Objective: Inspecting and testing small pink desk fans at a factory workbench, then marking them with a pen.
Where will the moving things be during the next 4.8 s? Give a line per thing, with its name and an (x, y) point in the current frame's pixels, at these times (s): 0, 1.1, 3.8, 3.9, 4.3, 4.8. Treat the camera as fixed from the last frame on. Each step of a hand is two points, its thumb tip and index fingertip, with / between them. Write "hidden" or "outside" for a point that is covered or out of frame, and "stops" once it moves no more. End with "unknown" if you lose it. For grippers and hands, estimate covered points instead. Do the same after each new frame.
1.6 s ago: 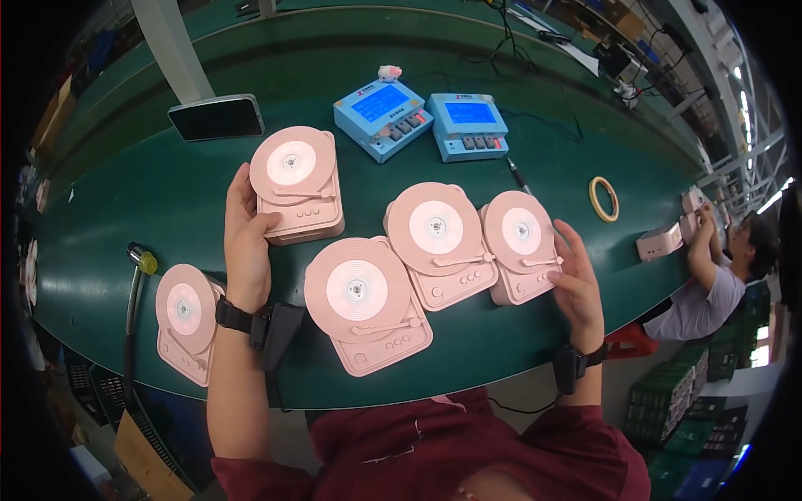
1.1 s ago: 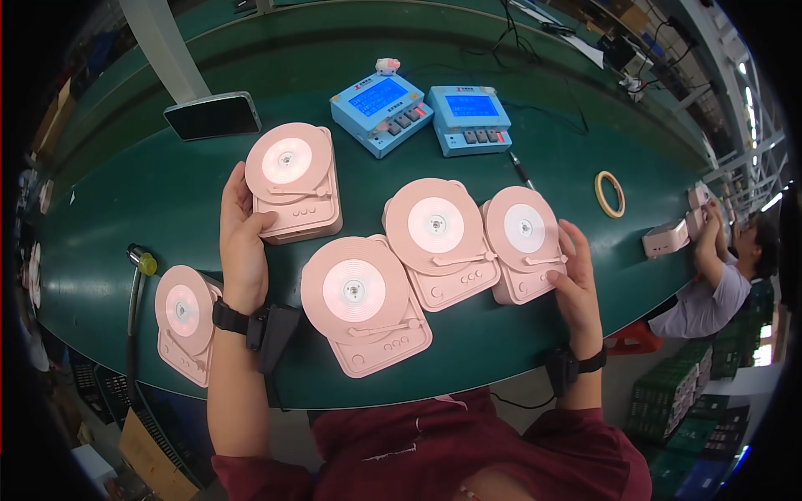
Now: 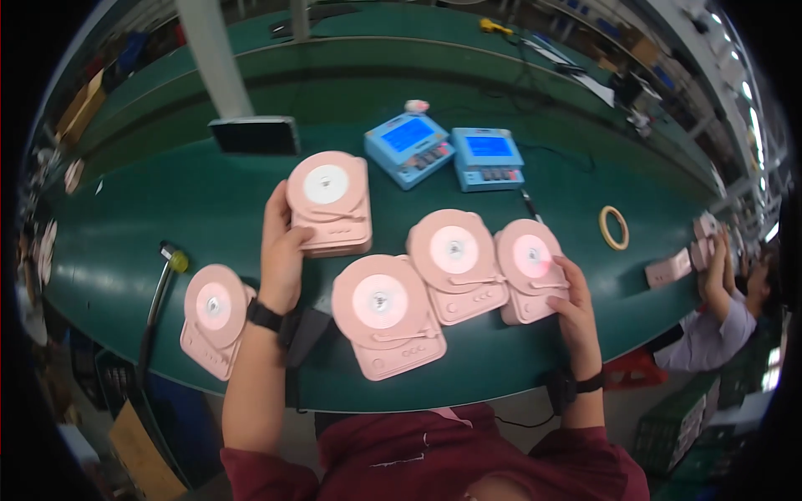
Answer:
pink turntable-shaped device: (331, 204) (330, 205) (416, 192) (447, 195) (542, 316) (558, 331)
pink turntable-shaped device: (531, 271) (533, 269) (565, 226) (569, 229) (583, 297) (606, 314)
left hand: (307, 231)/(291, 181) (312, 207)/(301, 188) (367, 233)/(331, 148) (386, 240)/(351, 146) (529, 361)/(551, 318) (515, 363)/(516, 329)
right hand: (553, 302)/(558, 257) (516, 324)/(533, 310) (556, 252)/(575, 226) (557, 254)/(578, 228) (573, 327)/(593, 303) (528, 360)/(593, 342)

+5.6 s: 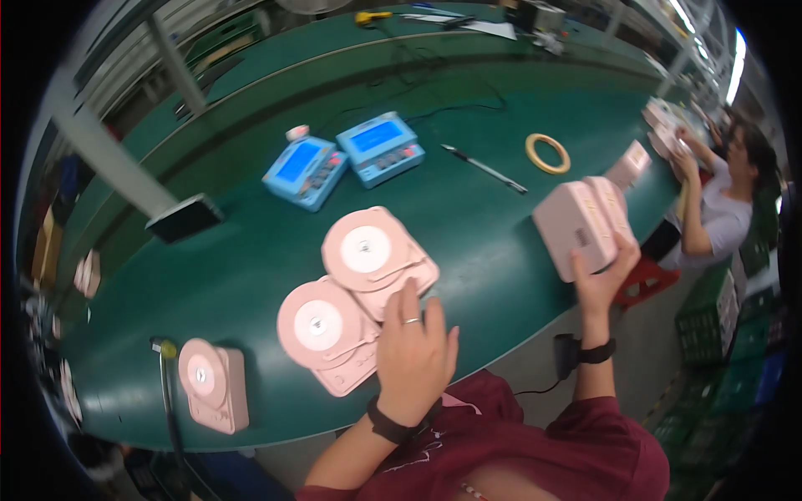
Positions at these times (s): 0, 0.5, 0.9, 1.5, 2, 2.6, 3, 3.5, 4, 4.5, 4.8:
pink turntable-shaped device: (574, 230) (607, 172) (615, 163) stops
pink turntable-shaped device: (610, 209) (632, 157) (636, 150) stops
pink turntable-shaped device: (377, 259) (377, 259) (377, 259) (375, 254) (382, 257) (383, 257) (399, 240) (438, 201) (466, 185) (481, 187) (475, 181)
pink turntable-shaped device: (328, 336) (328, 336) (328, 336) (328, 336) (286, 286) (269, 273) stops
pink turntable-shaped device: (212, 385) (212, 385) (212, 385) (212, 385) (212, 385) (240, 381) (320, 359) (376, 336) stops
pink turntable-shaped device: hidden (77, 307) (77, 307) (77, 307) (77, 307) (77, 307) (77, 307) (77, 307) (133, 220) (132, 229) (157, 231)
left hand: (450, 333)/(431, 300) (449, 325)/(431, 299) (446, 322)/(430, 300) (446, 343)/(429, 317) (311, 343)/(280, 303) (278, 418)/(211, 395) (351, 394)/(272, 359) (184, 316)/(168, 298) (152, 232)/(127, 239) (120, 229)/(107, 244) (138, 238)/(124, 234)
right hand: (577, 255)/(615, 232) (615, 187)/(638, 170) (619, 173)/(633, 144) (435, 299)/(399, 282) (412, 318)/(391, 301) (413, 313)/(392, 296) (425, 295)/(411, 278) (464, 237)/(465, 212) (510, 204)/(504, 189) (521, 194)/(519, 186) (514, 189)/(511, 176)

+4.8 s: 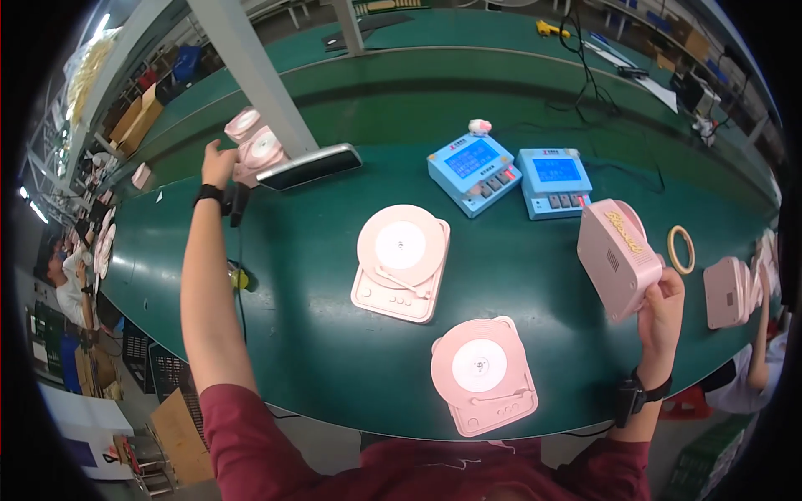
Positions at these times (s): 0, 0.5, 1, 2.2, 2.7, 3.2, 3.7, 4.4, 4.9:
pink turntable-shaped device: (619, 257) (620, 260) (622, 256) (719, 292) stops
pink turntable-shaped device: (485, 374) (485, 374) (485, 374) (485, 374) (571, 343) (594, 284) (594, 280) (607, 280) (607, 280)
pink turntable-shaped device: (261, 154) (257, 160) (217, 238) (391, 408) (479, 371) (524, 328) (530, 320) (521, 320) (521, 319)
pink turntable-shaped device: (243, 124) (243, 124) (243, 124) (243, 124) (243, 124) (243, 124) (243, 124) (407, 101) (282, 191)
smartphone in white cartoon case: (309, 167) (315, 196) stops
left hand: (236, 151)/(221, 141) (251, 187)/(250, 128) (227, 279)/(183, 200) (399, 420)/(364, 341) (477, 386)/(440, 306) (517, 352)/(481, 275) (495, 378)/(474, 284) (395, 96)/(429, 86) (294, 204)/(257, 130)
right hand: (652, 285)/(652, 269) (654, 295)/(652, 282) (660, 278)/(657, 254) (718, 296)/(737, 280) (515, 411)/(516, 355) (548, 362)/(543, 291) (539, 370)/(538, 304) (544, 367)/(538, 318) (547, 362)/(540, 311)

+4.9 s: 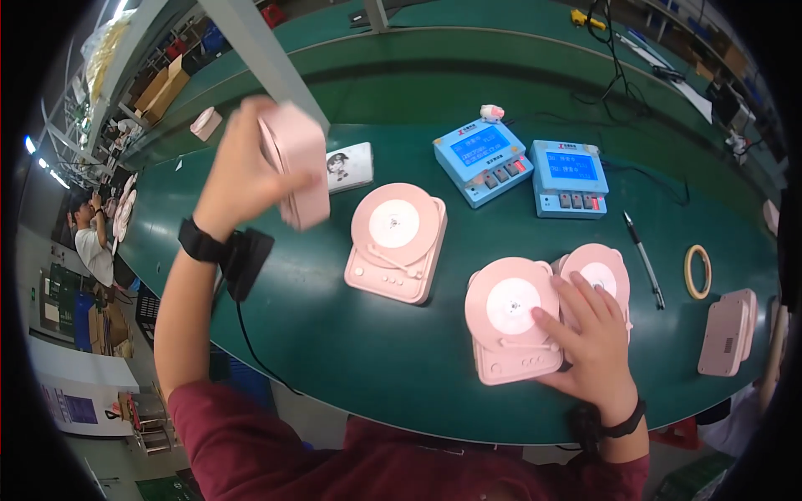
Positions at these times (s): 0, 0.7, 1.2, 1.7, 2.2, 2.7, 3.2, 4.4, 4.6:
pink turntable-shaped device: (396, 240) (396, 240) (455, 258) (481, 275) (467, 286) stops
pink turntable-shaped device: (514, 318) (565, 287) stops
pink turntable-shaped device: (296, 163) (297, 264) (342, 286) (361, 287) stops
left hand: (305, 176)/(275, 105) (326, 262)/(292, 222) (360, 290)/(350, 224) (365, 313)/(373, 223) (352, 318)/(357, 228) (352, 318)/(358, 228) (350, 316)/(358, 227) (349, 313)/(358, 222) (348, 302)/(356, 222)
right hand: (537, 368)/(537, 313) (467, 332)/(470, 244) (463, 316)/(474, 221) (492, 339)/(500, 243) (483, 351)/(505, 253) (485, 343)/(500, 255) stops

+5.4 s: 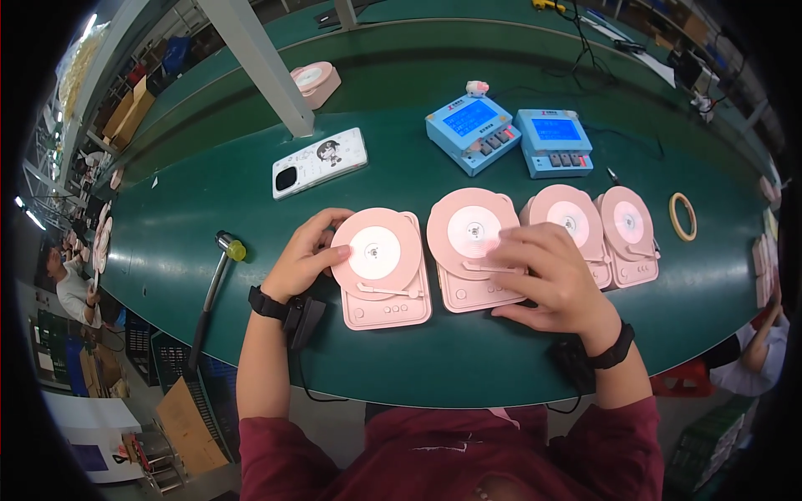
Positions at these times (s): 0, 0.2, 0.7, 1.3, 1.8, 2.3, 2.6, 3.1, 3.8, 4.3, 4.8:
pink turntable-shaped device: (477, 249) (477, 248) (477, 249) (469, 250) (468, 248) (466, 251) (466, 257) (456, 256) (480, 222) (637, 161) (721, 217)
pink turntable-shaped device: (381, 268) (381, 267) (382, 268) (383, 269) (387, 268) (489, 218) stops
pink turntable-shaped device: (315, 84) (315, 84) (315, 84) (315, 84) (315, 84) (315, 84) (433, 65) (437, 34) (285, 272) (337, 291) (417, 262)
left hand: (350, 251)/(353, 217) (350, 246)/(354, 219) (349, 244)/(353, 220) (344, 243)/(349, 215) (341, 239)/(347, 209) (346, 131)/(345, 92) (396, 75)/(431, 35) (405, 56)/(427, 6) (292, 292)/(249, 237) (309, 310)/(292, 248) (385, 295)/(364, 211)
right hand: (504, 313)/(501, 279) (503, 312)/(508, 293) (509, 310)/(507, 288) (504, 309)/(499, 293) (496, 311)/(486, 297) (470, 322)/(458, 305) (471, 318)/(463, 307) (459, 319)/(450, 302) (485, 242)/(480, 214) (664, 193)/(665, 176) (734, 236)/(736, 225)

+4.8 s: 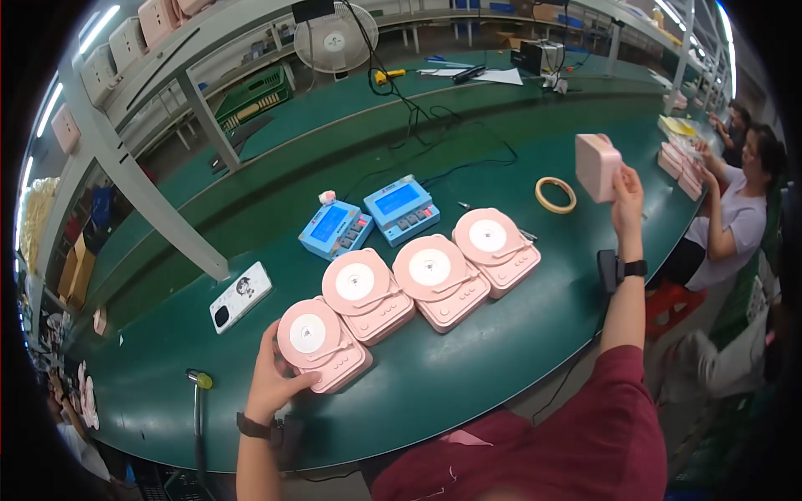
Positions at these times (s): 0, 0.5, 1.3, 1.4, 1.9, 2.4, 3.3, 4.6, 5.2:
right hand: (618, 172)/(615, 162) (637, 196)/(643, 190) (534, 258)/(517, 211) (538, 259)/(523, 209) (539, 257)/(527, 206) (534, 257)/(526, 209) (527, 259)/(522, 215) (516, 288)/(518, 274) (516, 286)/(518, 272)

